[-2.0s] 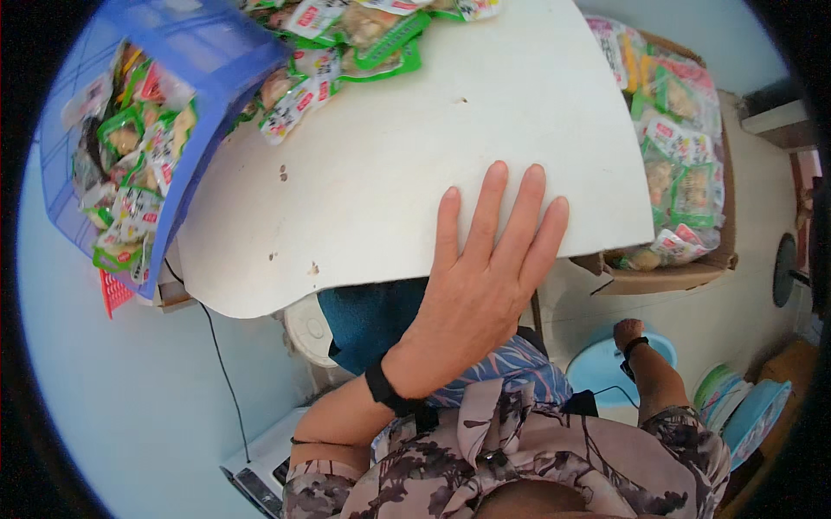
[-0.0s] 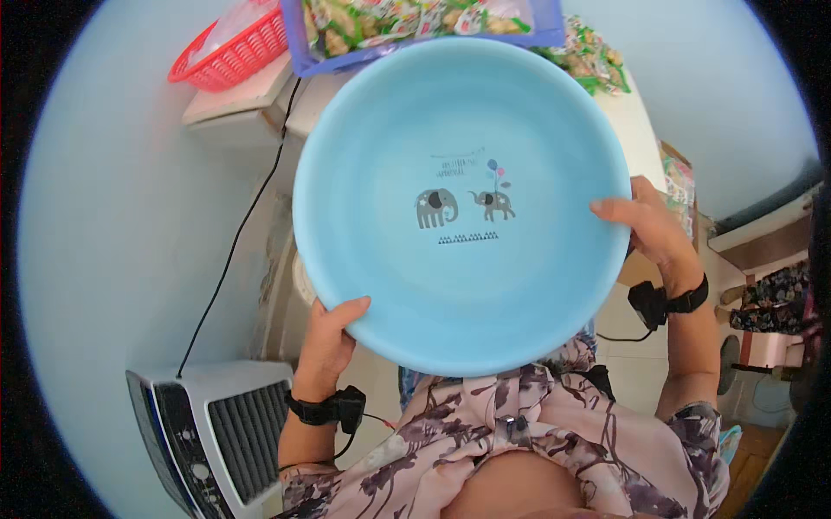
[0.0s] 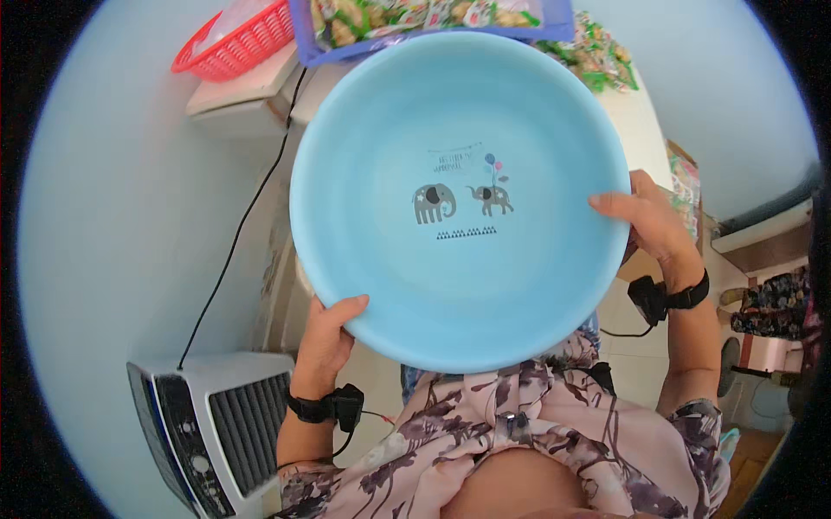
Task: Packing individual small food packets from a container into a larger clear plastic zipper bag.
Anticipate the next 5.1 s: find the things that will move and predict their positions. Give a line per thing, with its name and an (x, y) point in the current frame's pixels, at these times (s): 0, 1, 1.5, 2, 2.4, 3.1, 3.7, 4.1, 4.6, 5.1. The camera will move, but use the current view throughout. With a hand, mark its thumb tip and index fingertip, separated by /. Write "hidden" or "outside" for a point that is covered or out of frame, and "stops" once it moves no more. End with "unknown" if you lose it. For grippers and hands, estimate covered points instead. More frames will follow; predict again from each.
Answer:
light blue plastic basin with elephant print: (460, 202) (327, 269) (321, 245) stops
left hand: (367, 294)/(359, 267) (320, 338)/(313, 328) (321, 302)/(323, 296) (338, 303)/(347, 294) (393, 282)/(400, 283) (481, 84)/(477, 98) (485, 82)/(480, 95) (477, 82)/(473, 83) (464, 79)/(458, 83) (463, 78)/(455, 82)
right hand: (599, 200)/(591, 198) (559, 192)/(545, 192) (580, 206)/(567, 204) (598, 174)/(585, 172) (602, 119)/(590, 114) outside outside (618, 363)/(609, 374) (592, 397)/(580, 394) (599, 390)/(577, 394)

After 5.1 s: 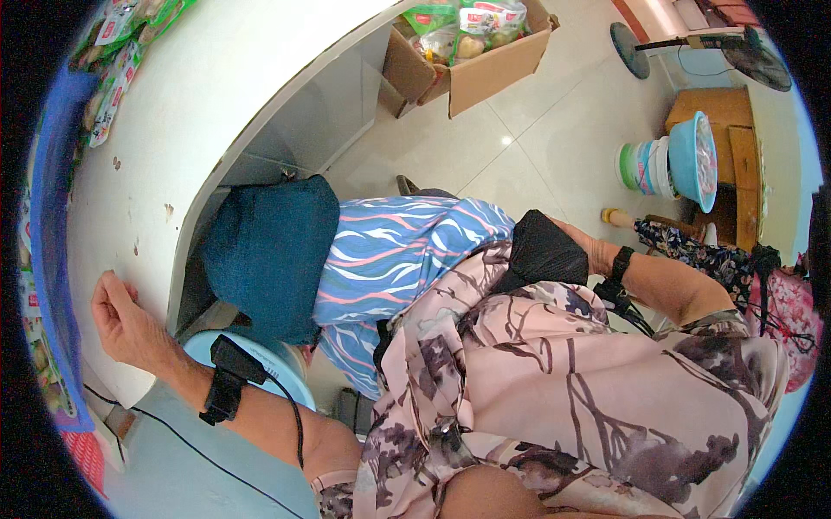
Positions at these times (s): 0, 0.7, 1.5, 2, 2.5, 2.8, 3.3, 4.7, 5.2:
left hand: (108, 272)/(113, 272) (106, 271)/(110, 271) (104, 276)/(110, 279) (117, 272)/(120, 268) (122, 264)/(126, 261) (123, 261)/(126, 257) stops
right hand: (541, 216)/(523, 239) (540, 211)/(517, 232) (531, 209)/(510, 233) (507, 196)/(503, 224) (517, 189)/(507, 220) (534, 241)/(520, 240) (525, 196)/(520, 210) unknown

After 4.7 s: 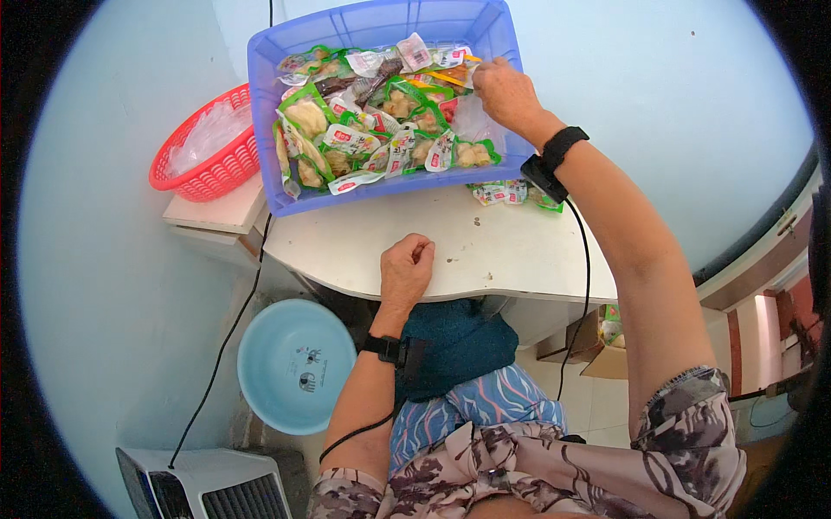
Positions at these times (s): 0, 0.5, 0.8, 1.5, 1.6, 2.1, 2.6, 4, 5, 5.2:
clear plastic zipper bag: (475, 117) (479, 100) (478, 84) (514, 56) (515, 61) (457, 248) (484, 336) (454, 335) (430, 259) (419, 255)
left hand: (432, 245)/(428, 247) (432, 245)/(429, 247) (431, 245)/(428, 247) (432, 244)/(428, 245) (429, 246)/(428, 244) (346, 310)/(405, 276) (448, 343)/(446, 320) (377, 319)/(390, 324) (360, 220)/(358, 226) (346, 216)/(345, 222)
right hand: (487, 91)/(480, 84) (484, 50)/(487, 49) (490, 27)/(494, 26) outside outside (547, 221)/(538, 232) (544, 278)/(536, 282) (512, 344)/(512, 339) (482, 204)/(472, 213) (471, 230)/(467, 221)

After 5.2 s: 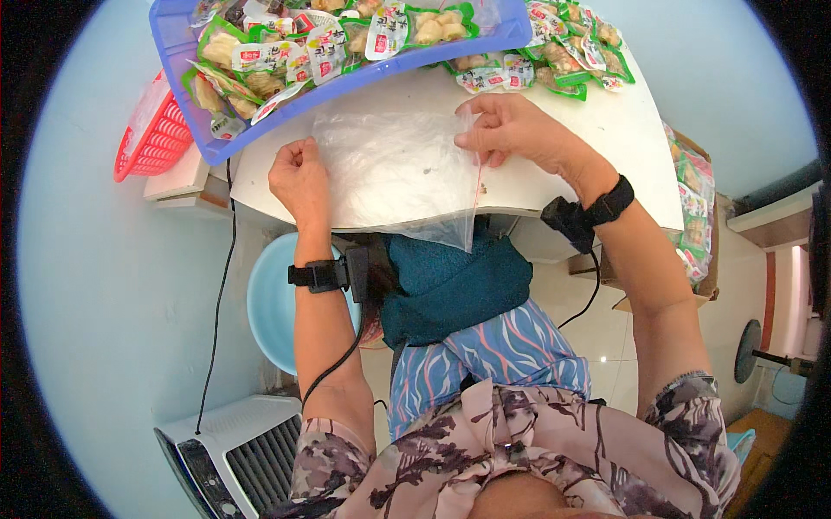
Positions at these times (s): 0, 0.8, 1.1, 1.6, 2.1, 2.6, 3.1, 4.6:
clear plastic zipper bag: (397, 174) (399, 142) (395, 142) (387, 134) (385, 130) (416, 119) (416, 126) (428, 138)
green-edged snack packet with brownish pieces: hidden hidden hidden hidden hidden hidden (559, 66) (594, 172)
left hand: (309, 140)/(312, 147) (475, 168)/(453, 163) (457, 156)/(448, 159) (428, 135)/(422, 140) (439, 166)/(431, 145) (441, 141)/(436, 137) (453, 158)/(449, 150) (467, 164)/(461, 162)
right hand: (461, 135)/(461, 123) (457, 121)/(460, 104) (461, 122)/(463, 103) (472, 136)/(475, 108) (472, 161)/(447, 144) (544, 72)/(543, 73) (558, 75)/(570, 71) (632, 204)/(609, 192)

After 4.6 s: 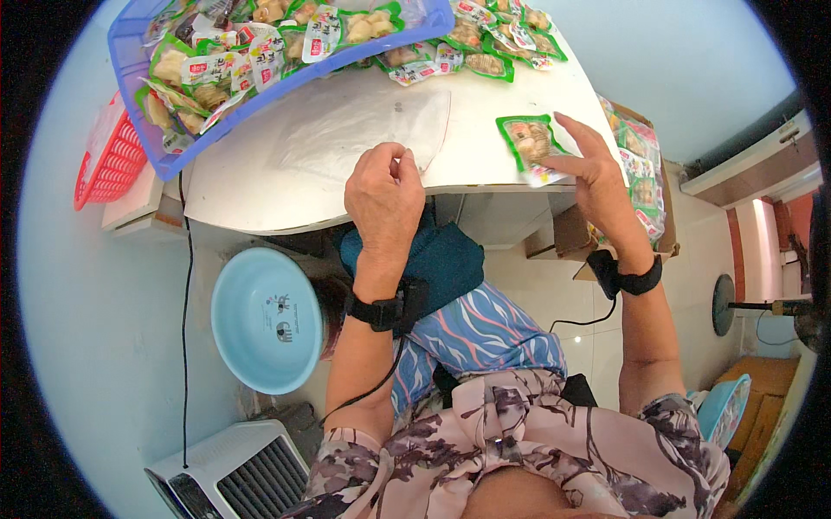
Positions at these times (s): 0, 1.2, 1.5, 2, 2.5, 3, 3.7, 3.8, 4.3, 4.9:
clear plastic zipper bag: (366, 132) (363, 134) (389, 133) (388, 135) (366, 129) (347, 128) (366, 134) (367, 138) (370, 139) (376, 149)
green-edged snack packet with brownish pieces: (532, 147) (489, 162) (455, 163) (357, 149) (332, 150) (315, 147) stops
left hand: (406, 153)/(399, 152) (406, 150)/(402, 149) (425, 154)/(420, 151) (431, 158)/(425, 154) (411, 153)/(406, 149) (399, 150)/(390, 146) (407, 180)/(396, 174) (412, 186)/(398, 179) (424, 203)/(418, 186) (429, 209)/(419, 201)
right hand: (573, 170)/(549, 161) (511, 164)/(509, 149) (482, 155)/(475, 150) (409, 157)/(397, 135) (379, 154)/(374, 139) (370, 149)/(365, 148) (311, 57)/(331, 61) (255, 54)/(271, 46) (232, 68)/(238, 52) (178, 72)/(195, 58)

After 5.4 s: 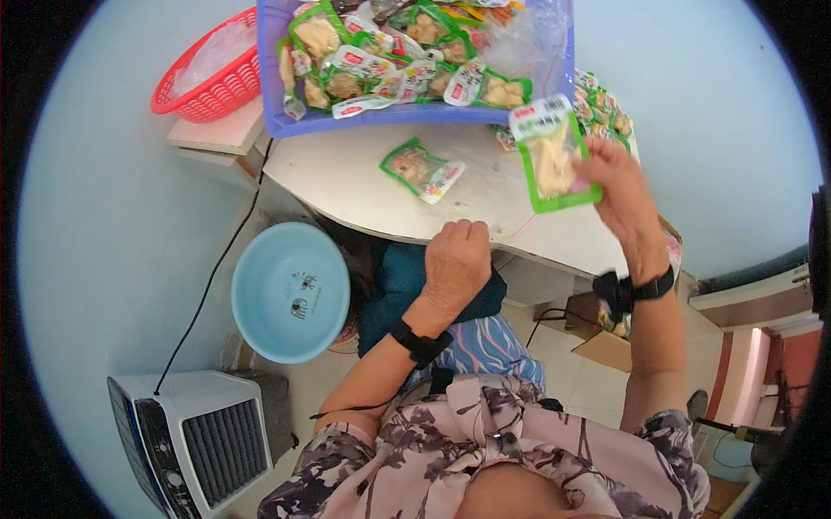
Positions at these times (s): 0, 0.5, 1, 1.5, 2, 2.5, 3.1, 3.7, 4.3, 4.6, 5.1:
green-edged snack packet with pale slices: (554, 156) (579, 226) (592, 223) (573, 217) stops
green-edged snack packet with brownish pieces: hidden (587, 161) (587, 161) (587, 161) (587, 161) (587, 161) (591, 164) (558, 174) (609, 191) (576, 242) (518, 183)
left hand: (481, 241)/(479, 238) (489, 224)/(487, 220) (494, 221)/(491, 217) (490, 220)/(487, 215) (488, 226)/(488, 220) (485, 219)/(484, 214) (481, 221)/(480, 215) (480, 230)/(477, 218) (483, 216)/(481, 210) (490, 211)/(490, 202) (491, 211)/(496, 195)
right hand: (574, 161)/(566, 144) (597, 221)/(593, 212) (604, 229)/(602, 215) (586, 188)/(592, 174) (573, 157)/(571, 154) (602, 154)/(602, 162) (570, 176)/(569, 174) (541, 172)/(564, 170) (604, 193)/(604, 183) (573, 244)/(566, 226) (516, 189)/(506, 176)

